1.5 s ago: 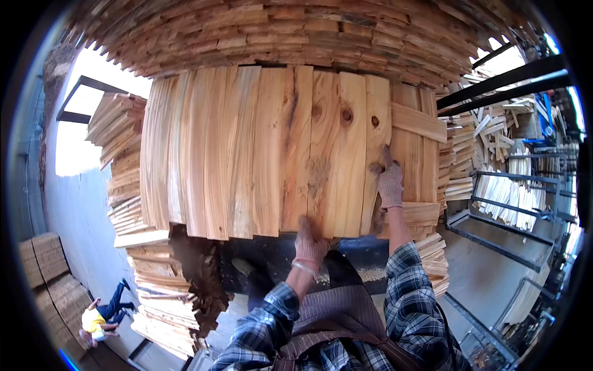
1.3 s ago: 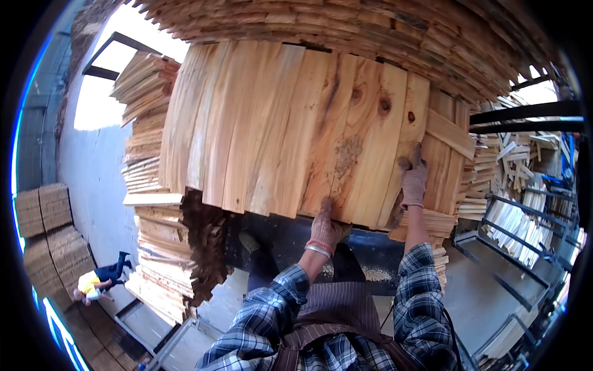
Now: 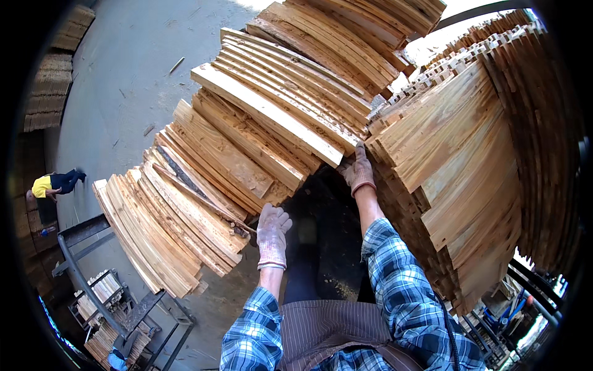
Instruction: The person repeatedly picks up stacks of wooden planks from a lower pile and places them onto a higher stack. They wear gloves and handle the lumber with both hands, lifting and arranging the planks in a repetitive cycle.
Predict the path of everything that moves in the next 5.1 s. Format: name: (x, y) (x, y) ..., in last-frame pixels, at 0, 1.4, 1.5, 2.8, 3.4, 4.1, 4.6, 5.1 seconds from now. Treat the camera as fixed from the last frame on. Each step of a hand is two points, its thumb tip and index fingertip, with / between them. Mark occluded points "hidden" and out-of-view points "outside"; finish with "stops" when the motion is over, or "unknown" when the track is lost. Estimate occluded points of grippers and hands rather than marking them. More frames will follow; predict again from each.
pale wooden slat: (269, 114) (235, 127) (232, 129) (442, 195) (488, 166) (481, 123) (498, 132) (498, 132)
pale grained wooden slat: hidden hidden hidden (438, 156) (445, 192) (429, 185) (447, 179) (445, 173)
pale straight-grained plank: hidden (213, 145) (211, 147) (231, 139) stops
left hand: (274, 212)/(274, 202) (240, 207)/(235, 201) (238, 208)/(234, 201) (456, 268)/(453, 260) (446, 226)/(467, 195) (438, 231)/(458, 202) (415, 253)/(404, 220) (223, 269)/(224, 270)
right hand: (355, 145)/(350, 148) (239, 187)/(263, 150) (239, 192)/(263, 151) (459, 257)/(466, 225) (485, 209)/(495, 183) (489, 174)/(496, 154) (444, 195)/(448, 164) (253, 242)/(253, 224)

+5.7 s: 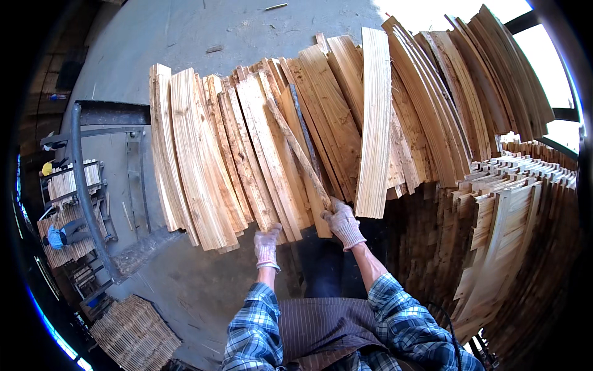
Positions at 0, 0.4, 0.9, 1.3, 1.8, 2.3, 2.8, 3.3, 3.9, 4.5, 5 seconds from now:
thin wooden strip: (299, 153) (292, 168) hidden hidden hidden hidden hidden hidden hidden hidden hidden
bundle of wooden planks: (271, 158) (271, 158) (271, 158) (272, 163) (274, 159) (289, 199) (311, 266) (479, 262) (493, 287) (494, 260) (496, 260)
bark-edged plank: (304, 130) (304, 130) (304, 130) (304, 130) (303, 142) (320, 183) (365, 268) (495, 305) (492, 317) (458, 356) (468, 349)
left hand: (259, 232)/(269, 222) (257, 230)/(270, 222) (261, 229)/(274, 220) (263, 228)/(264, 229) (267, 233)/(271, 227) (268, 231)/(277, 226) (264, 283)/(274, 275) (413, 263)/(408, 255) (481, 300)/(502, 282) (481, 285)/(501, 271) (486, 292)/(503, 276)
right hand: (322, 213)/(326, 200) (321, 228)/(322, 219) (306, 190)/(320, 165) (326, 226)/(333, 219) (313, 208)/(322, 188) (329, 216)/(328, 218) (337, 251)/(322, 252) (487, 333)/(486, 301) (480, 295)/(476, 287) (448, 346)/(444, 343) (454, 334)/(461, 338)

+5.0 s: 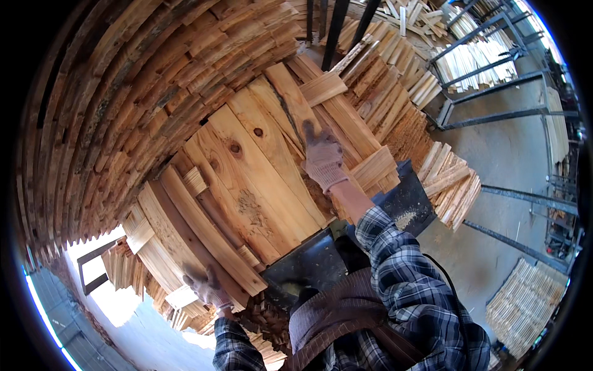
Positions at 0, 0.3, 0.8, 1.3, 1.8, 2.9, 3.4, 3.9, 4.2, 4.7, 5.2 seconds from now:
bundle of wooden planks: (190, 241) (188, 242) (185, 240) (187, 247) (186, 243) (184, 246) (189, 237) (186, 239) (180, 231) (180, 242) (196, 240)
bark-edged plank: (306, 130) (339, 116) (343, 105) (336, 110) (342, 105) stops
tan wooden slat: (211, 230) (211, 230) (211, 230) (211, 230) (219, 232) (319, 209) (313, 212) (307, 211) stops
tan wooden slat: hidden hidden hidden hidden hidden hidden hidden (220, 232) (275, 141) (264, 127) (256, 128)
left hand: (208, 266)/(183, 267) (207, 266)/(182, 266) (206, 266)/(182, 264) (208, 274)/(182, 274) (217, 258)/(189, 258) (211, 265)/(183, 264) (221, 259)/(187, 260) (218, 260)/(188, 261) (214, 266)/(186, 265) (209, 270)/(184, 267) (198, 259)/(193, 253)
right hand: (309, 164)/(313, 123) (335, 144)/(343, 106) (346, 124)/(343, 105) (328, 123)/(328, 101) (217, 230)/(210, 201) (334, 208)/(310, 202) (303, 224)/(289, 197) (209, 231)/(213, 209) (292, 146)/(267, 132) (278, 119)/(254, 125) (203, 246)/(209, 223)

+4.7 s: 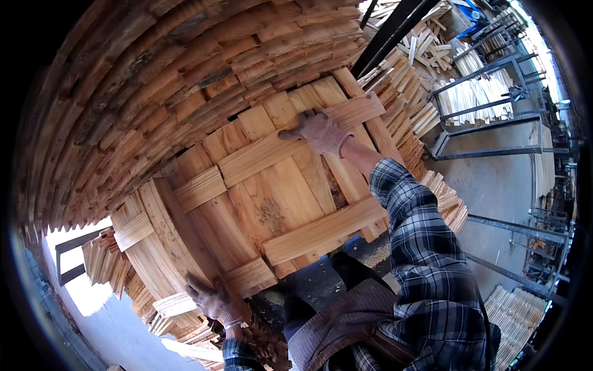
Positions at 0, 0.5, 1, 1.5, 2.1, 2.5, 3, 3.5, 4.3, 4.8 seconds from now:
pale straight-grained plank: (190, 351) (190, 351) (190, 351) (190, 351) (190, 351) (190, 351) (190, 351) (190, 351) (198, 350) outside
bundle of wooden planks: (181, 246) (198, 244) (196, 248) (197, 245) (162, 256) (163, 258) (172, 248) (161, 263) stops
knotty yellowish plank: hidden hidden hidden hidden hidden hidden hidden hidden (204, 338) (257, 356)
left hand: (214, 280)/(185, 274) (199, 267)/(191, 258) (195, 266)/(196, 266) (185, 265)/(174, 258) (149, 263)/(136, 263) (147, 268)/(138, 265) (143, 272)/(132, 272) (287, 358)/(287, 357) (228, 344)/(227, 339) (287, 370)/(285, 359)
right hand: (313, 132)/(286, 133) (204, 253)/(212, 228) (227, 239)/(231, 203) (224, 246)/(229, 233) (171, 251)/(178, 246) (187, 249)/(183, 223) (188, 229)/(183, 211) (194, 310)/(179, 296) (212, 338)/(203, 332) (243, 363)/(243, 360)

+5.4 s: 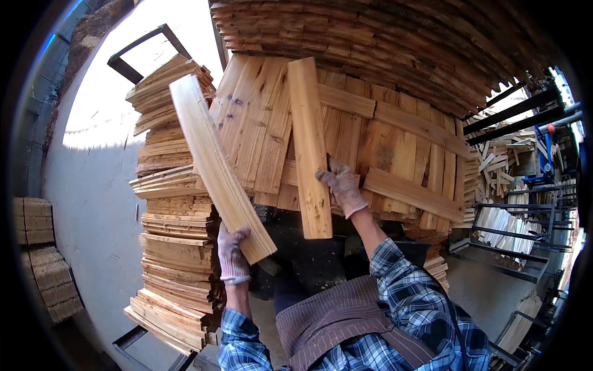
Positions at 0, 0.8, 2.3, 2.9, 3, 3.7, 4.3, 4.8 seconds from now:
pale straight-grained plank: (215, 172) (245, 138) stops
knotty yellowish plank: (309, 148) (298, 142) hidden hidden hidden (322, 149) (311, 114) (308, 119)
small stack of planks: (169, 315) (169, 315) (169, 314) (203, 308) (215, 296) (367, 152) (391, 155) (369, 147)
left hand: (242, 230)/(238, 217) (251, 260)/(239, 259) (180, 326)/(180, 339) (217, 310)/(221, 304) (224, 297)/(228, 291) (357, 183)/(337, 161) (315, 147)/(301, 124) unknown
right hand: (314, 173)/(317, 167) (291, 156)/(291, 136) (205, 329)/(203, 310) (230, 318)/(233, 305) (224, 299)/(229, 289) (362, 173)/(375, 140) (388, 172)/(410, 150) (362, 155)/(387, 134)

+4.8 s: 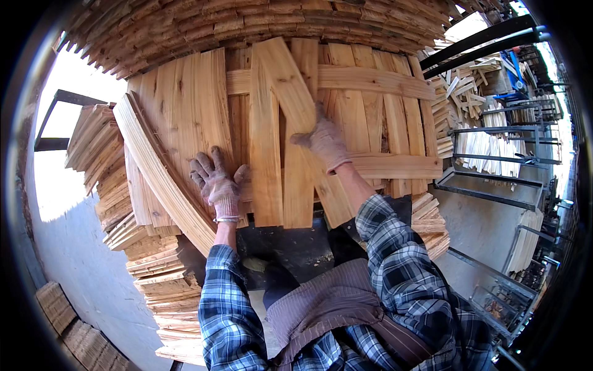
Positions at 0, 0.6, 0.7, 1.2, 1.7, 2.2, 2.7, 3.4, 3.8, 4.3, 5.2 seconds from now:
pale straight-grained plank: (159, 178) (159, 178) (159, 178) (159, 178) (167, 172) (195, 194) (191, 194) (200, 85) (198, 82) (176, 96) (176, 96)
pale straight-grained plank: hidden hidden hidden hidden (175, 168) (191, 208) (193, 215) (197, 192) (199, 194) (178, 231) (156, 254)
small stack of planks: (296, 134) (289, 134) (289, 134) (280, 133) (285, 126) (285, 126) (285, 126) (285, 126) (285, 126) (285, 126) hidden
right hand: (296, 141)/(322, 104) (331, 127)/(334, 117) (323, 127)/(327, 117) (310, 119)/(315, 106) (191, 209)/(190, 160) (249, 210)/(221, 172) (244, 210)/(220, 170) (240, 99)/(218, 77) (242, 90)/(221, 71) (227, 154)/(212, 133) (232, 340)/(222, 327)

